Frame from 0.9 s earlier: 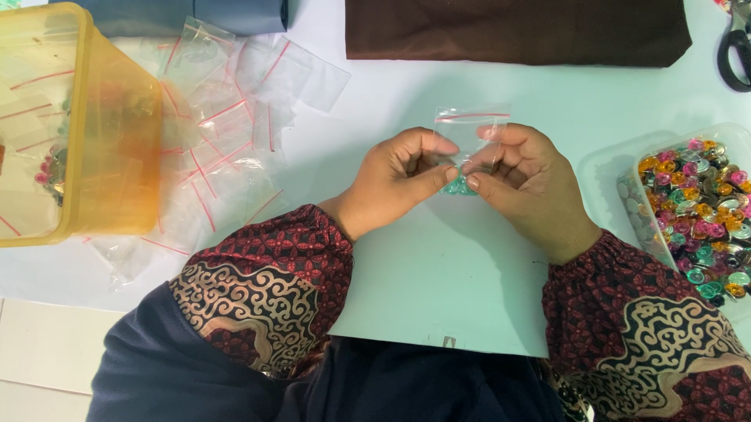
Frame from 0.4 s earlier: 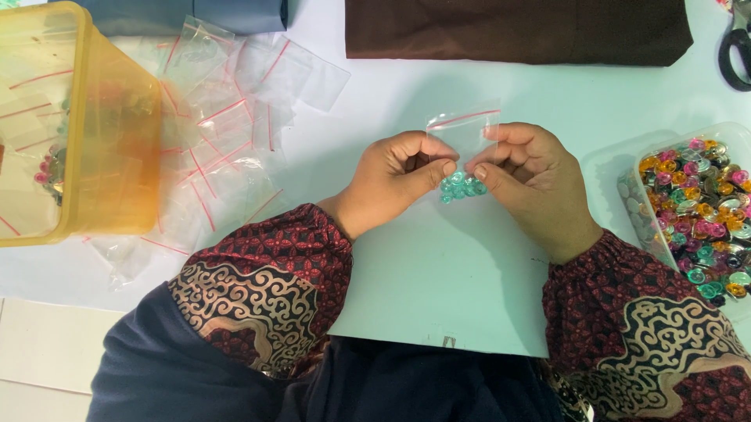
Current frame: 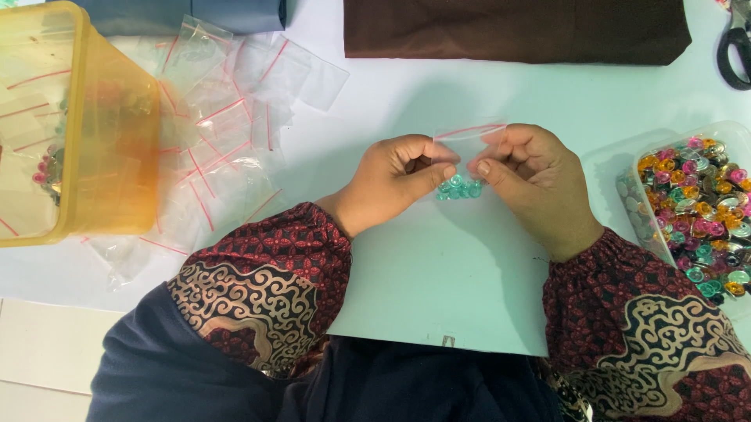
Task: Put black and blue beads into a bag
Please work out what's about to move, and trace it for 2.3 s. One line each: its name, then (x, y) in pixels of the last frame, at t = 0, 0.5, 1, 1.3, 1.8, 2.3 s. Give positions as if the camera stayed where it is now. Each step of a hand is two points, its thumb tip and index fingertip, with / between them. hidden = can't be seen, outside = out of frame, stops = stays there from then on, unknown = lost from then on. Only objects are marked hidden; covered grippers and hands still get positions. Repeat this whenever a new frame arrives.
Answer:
small clear zip bag with turquoise beads: (465, 163) (465, 168) (455, 223) (457, 212) (456, 210) (452, 207)
left hand: (452, 169)/(454, 160) (440, 155)/(452, 154) (432, 200)/(448, 204) (436, 192)/(445, 195) (431, 208)/(433, 212) (419, 214)/(435, 209)
right hand: (478, 163)/(482, 143) (486, 162)/(486, 164) (491, 191)/(477, 188) (475, 198)/(470, 183) (486, 208)/(451, 215) (506, 195)/(475, 200)

